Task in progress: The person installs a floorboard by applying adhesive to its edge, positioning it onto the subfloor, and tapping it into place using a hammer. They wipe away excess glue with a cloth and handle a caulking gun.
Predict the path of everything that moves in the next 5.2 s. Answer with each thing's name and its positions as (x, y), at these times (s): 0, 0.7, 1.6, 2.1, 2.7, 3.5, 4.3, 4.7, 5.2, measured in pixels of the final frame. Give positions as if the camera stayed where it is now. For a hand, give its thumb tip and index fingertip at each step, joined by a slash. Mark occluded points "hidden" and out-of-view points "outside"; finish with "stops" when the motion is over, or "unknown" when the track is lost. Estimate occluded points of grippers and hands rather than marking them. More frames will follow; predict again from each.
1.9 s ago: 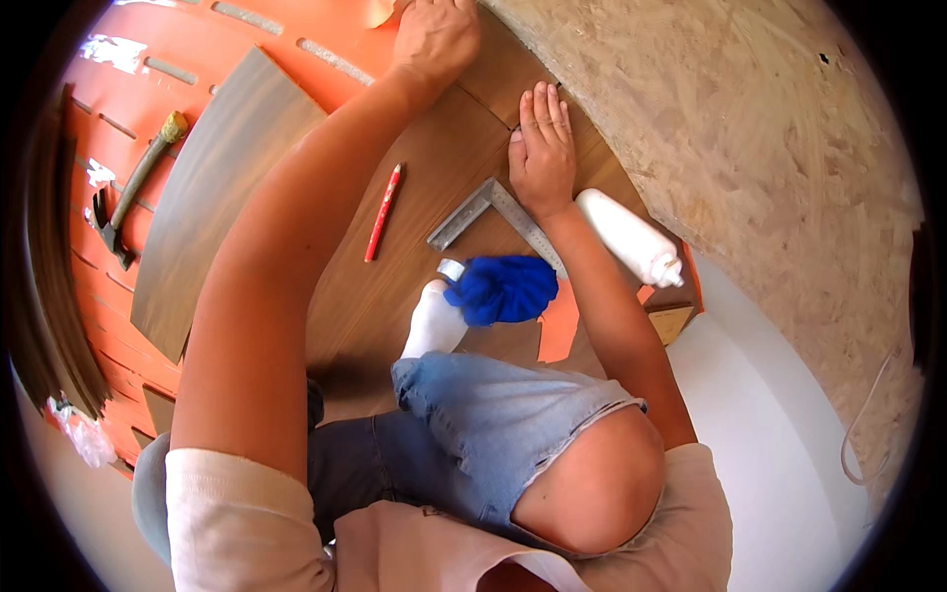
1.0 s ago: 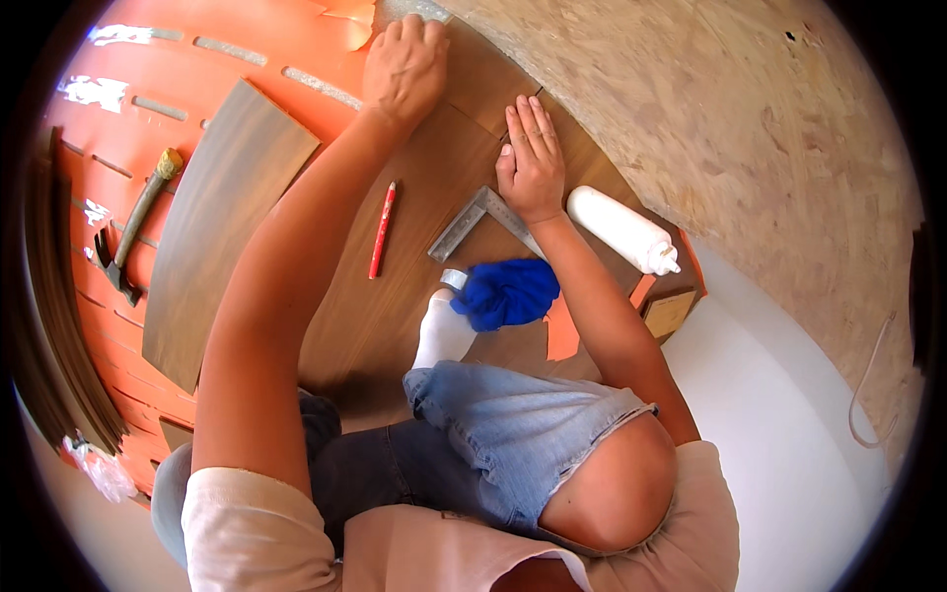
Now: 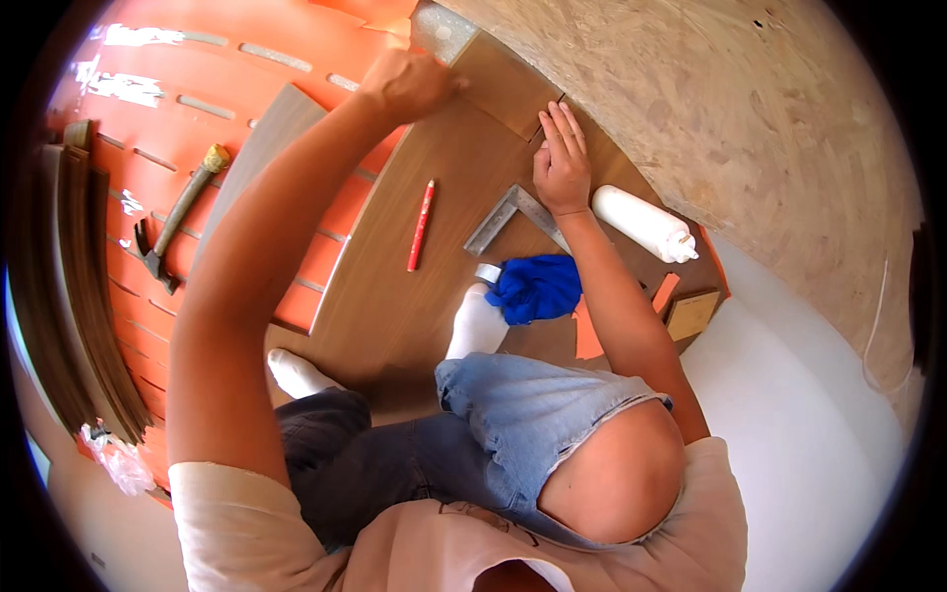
claw hammer: (179, 212) (186, 205) (188, 231) (176, 211) (234, 165) (233, 221) (336, 107) stops
left hand: (459, 85)/(421, 92) (165, 233)/(166, 216) (182, 271)/(177, 251) (235, 203)/(229, 185) (299, 146)/(290, 125) (249, 187)/(263, 163) (364, 93)/(359, 77) (365, 94)/(365, 67) (373, 86)/(368, 74)
right hand: (551, 143)/(544, 114) (556, 138)/(549, 109) (248, 127)/(256, 133) (372, 63)/(393, 26) (346, 28)/outside (485, 112)/(507, 86) (511, 145)/(518, 117) (513, 148)/(520, 121) (511, 150)/(520, 125)

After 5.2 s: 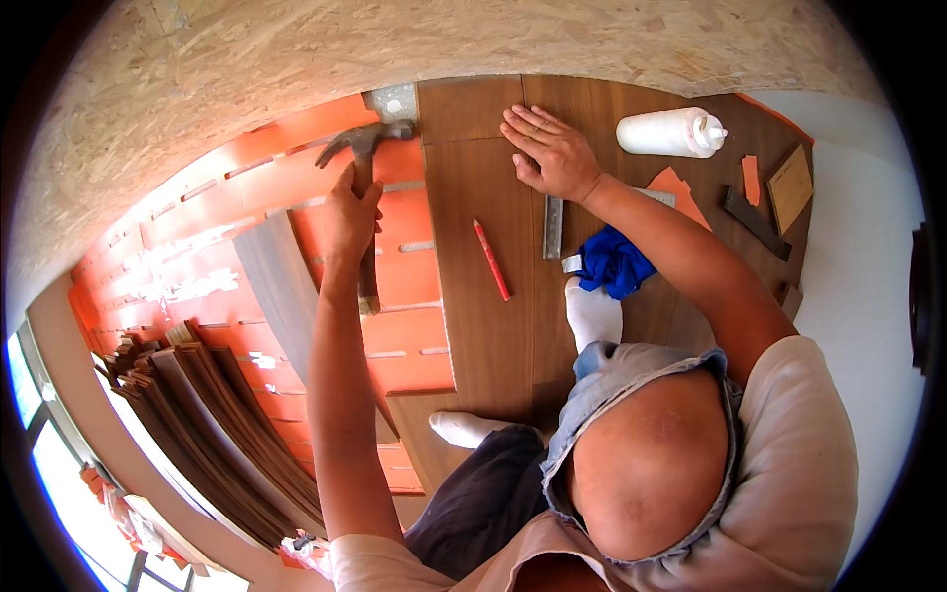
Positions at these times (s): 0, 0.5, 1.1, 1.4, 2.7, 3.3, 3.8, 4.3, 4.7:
claw hammer: (364, 210) (372, 211) (378, 217) (375, 223) (354, 252) (377, 258) (359, 258) (353, 245) (352, 248)
left hand: (378, 180)/(369, 173) (384, 185)/(371, 168) (388, 193)/(374, 173) (385, 196)/(372, 181) (367, 228)/(350, 208) (388, 235)/(368, 211) (368, 230)/(343, 214) (357, 227)/(328, 215) (356, 226)/(328, 215)
right hand: (518, 150)/(508, 126) (519, 152)/(509, 128) (520, 153)/(509, 129) (525, 156)/(513, 134) (515, 186)/(507, 147) (506, 207)/(501, 166) (545, 141)/(533, 116) (547, 119)/(525, 105) (533, 153)/(514, 132)

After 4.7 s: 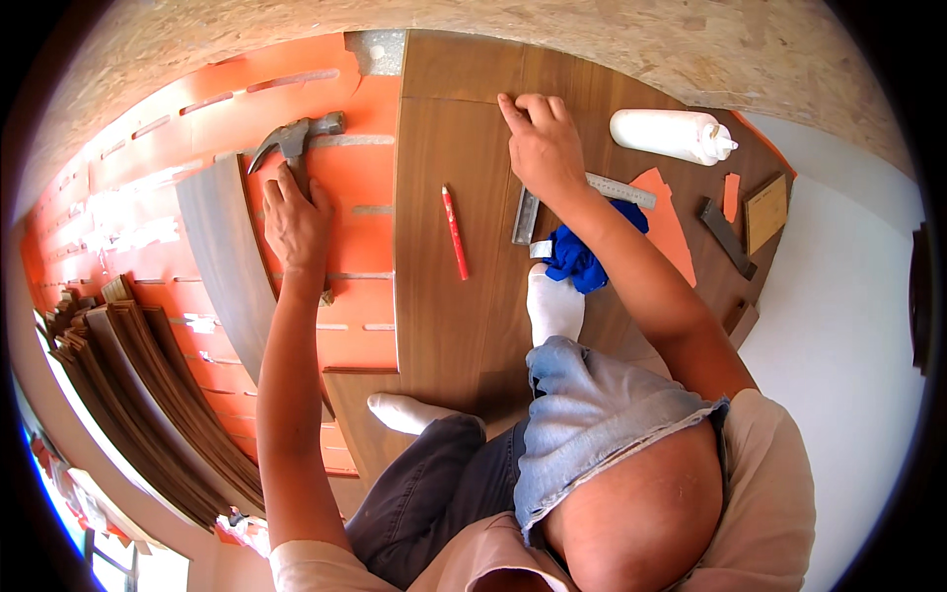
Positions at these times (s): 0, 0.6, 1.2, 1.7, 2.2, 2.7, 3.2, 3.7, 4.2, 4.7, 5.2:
claw hammer: (303, 204) (298, 202) (298, 202) (298, 202) (298, 202) (298, 202) (298, 202) (298, 202) (298, 202) (298, 202) (328, 169)
left hand: (312, 182)/(283, 165) (414, 87)/(386, 63) (443, 42)/(410, 40) (436, 53)/(414, 49) (440, 40)/(409, 52) (416, 32)/(401, 36) (421, 35)/(410, 48) (420, 48)/(406, 62) (423, 49)/(405, 61) (314, 154)/(284, 159) (344, 124)/(324, 127)
right hand: (519, 128)/(504, 102) (523, 107)/(516, 71) (518, 108)/(514, 62) (526, 117)/(513, 74) (517, 112)/(505, 65) (506, 79)/(483, 49) (497, 77)/(477, 44) (504, 94)/(484, 61) (512, 102)/(486, 70) (529, 108)/(498, 77) (529, 118)/(500, 82)

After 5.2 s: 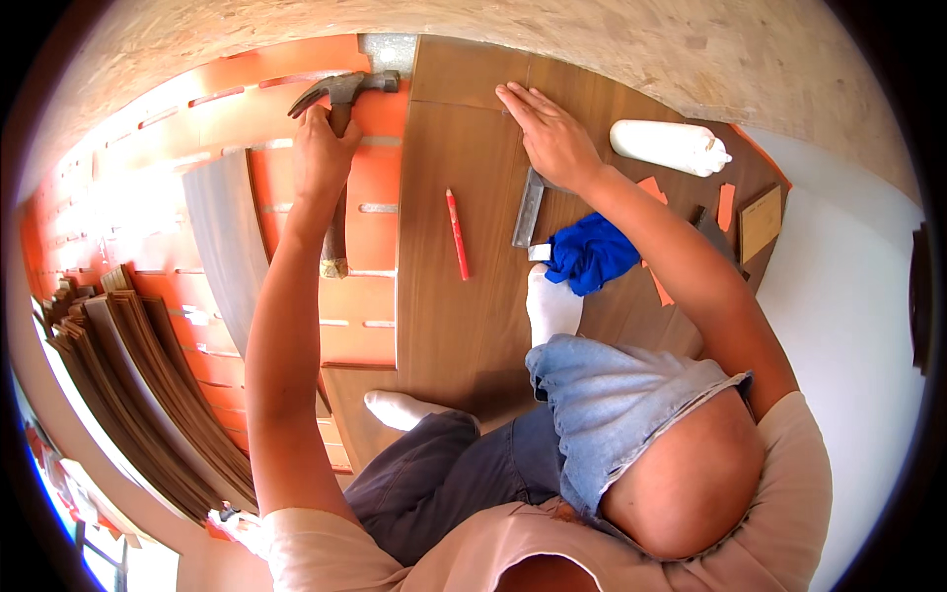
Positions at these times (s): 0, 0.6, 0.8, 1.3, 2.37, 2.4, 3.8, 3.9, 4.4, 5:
claw hammer: (336, 166) (319, 171) (308, 172) stops
blue cloth: (590, 253) (590, 253) (584, 247) (559, 134) (466, 122) (469, 123) (537, 119) (525, 127) (628, 277) (626, 282)
red carpenter pencil: (457, 234) (457, 234) (457, 234) (457, 234) (458, 226) (457, 227) (494, 227) (491, 227) (493, 227) (492, 238)
metal try square: (537, 182) (537, 182) (537, 182) (537, 182) (537, 182) (537, 182) (537, 182) (537, 182) (537, 182) (547, 204)
left hand: (353, 122)/(332, 124) (332, 131)/(312, 135) (320, 137)/(298, 139) (522, 239)/(533, 195) (482, 255)/(484, 222) (482, 255)/(484, 223) (499, 272)/(507, 247) (497, 273)/(506, 249) (495, 268)/(503, 249) (467, 243)/(475, 223)
right hand: (533, 124)/(506, 88) (552, 178)/(532, 144) (591, 246)/(588, 219) (591, 148)/(584, 112) (452, 115)/(436, 89) (465, 120)/(449, 92) (513, 114)/(480, 92) (513, 130)/(482, 117) (632, 254)/(639, 258) (576, 214)/(572, 193)

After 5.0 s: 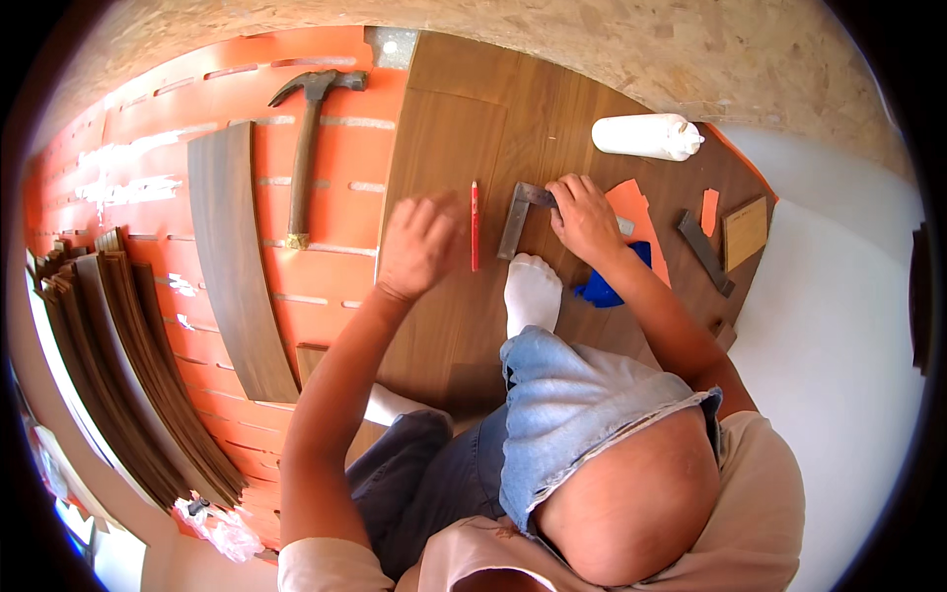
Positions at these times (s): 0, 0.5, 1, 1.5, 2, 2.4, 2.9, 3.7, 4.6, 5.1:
claw hammer: (303, 152) (303, 152) (303, 152) (303, 152) (303, 152) (315, 143) (287, 164) (184, 300) stops
red carpenter pencil: (475, 225) (475, 225) (475, 225) (481, 244) (482, 229) stops
metal try square: (528, 195) (580, 173) (572, 181) stops
long strip of orange underlay: hidden hidden hidden hidden hidden hidden hidden (313, 46) (321, 41) (193, 77)
left hand: (448, 227)/(457, 205) (442, 332)/(424, 298) (441, 305)/(441, 285) (231, 573)/(211, 574) (307, 290)/(285, 270) (330, 208)/(305, 182) (302, 212)/(280, 189) (205, 320)/(188, 310) (390, 112)/(385, 91) (396, 113)/(384, 75)
right hand: (558, 209)/(554, 188) (595, 191)/(598, 170) (513, 220)/(500, 213) (500, 220)/(488, 216) (503, 160)/(498, 152) (627, 187)/(633, 178) (625, 148)/(642, 138) (465, 137)/(468, 130) (383, 53)/(393, 50) (132, 100)/(143, 99)

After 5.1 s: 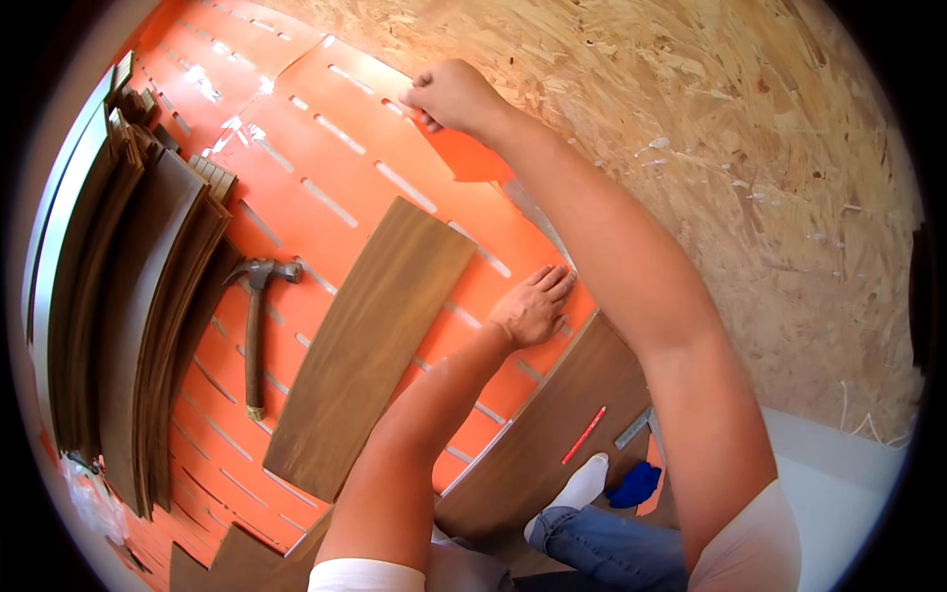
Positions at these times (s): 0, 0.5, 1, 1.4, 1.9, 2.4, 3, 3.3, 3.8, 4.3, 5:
white glue bottle: (701, 409) (701, 409) (701, 409) (701, 409) (701, 409) (701, 409) (702, 400) (637, 414) (671, 408) (504, 464) (518, 410)
long strip of orange underlay: (468, 151) outside (682, 352) (652, 535) (652, 535) (652, 535) hidden hidden hidden hidden hidden
left hand: (564, 316)/(571, 280) (565, 324)/(570, 288) (567, 320)/(572, 290) (507, 249)/(508, 214) (499, 194)/(490, 157) (476, 197)/(467, 165) (298, 373)/(290, 352) (289, 439)/(281, 420) (331, 488)/(325, 475) (310, 490)/(301, 477) (307, 490)/(301, 484)
right hand: (407, 97)/(418, 112) outside (772, 497)/(761, 503) (653, 554)/(645, 562) (628, 510)/(621, 520) (668, 482)/(667, 481) (676, 388)/(689, 381) (659, 408)/(670, 371) (748, 356)/(734, 257) (549, 366)/(545, 311) (529, 341)/(534, 310)

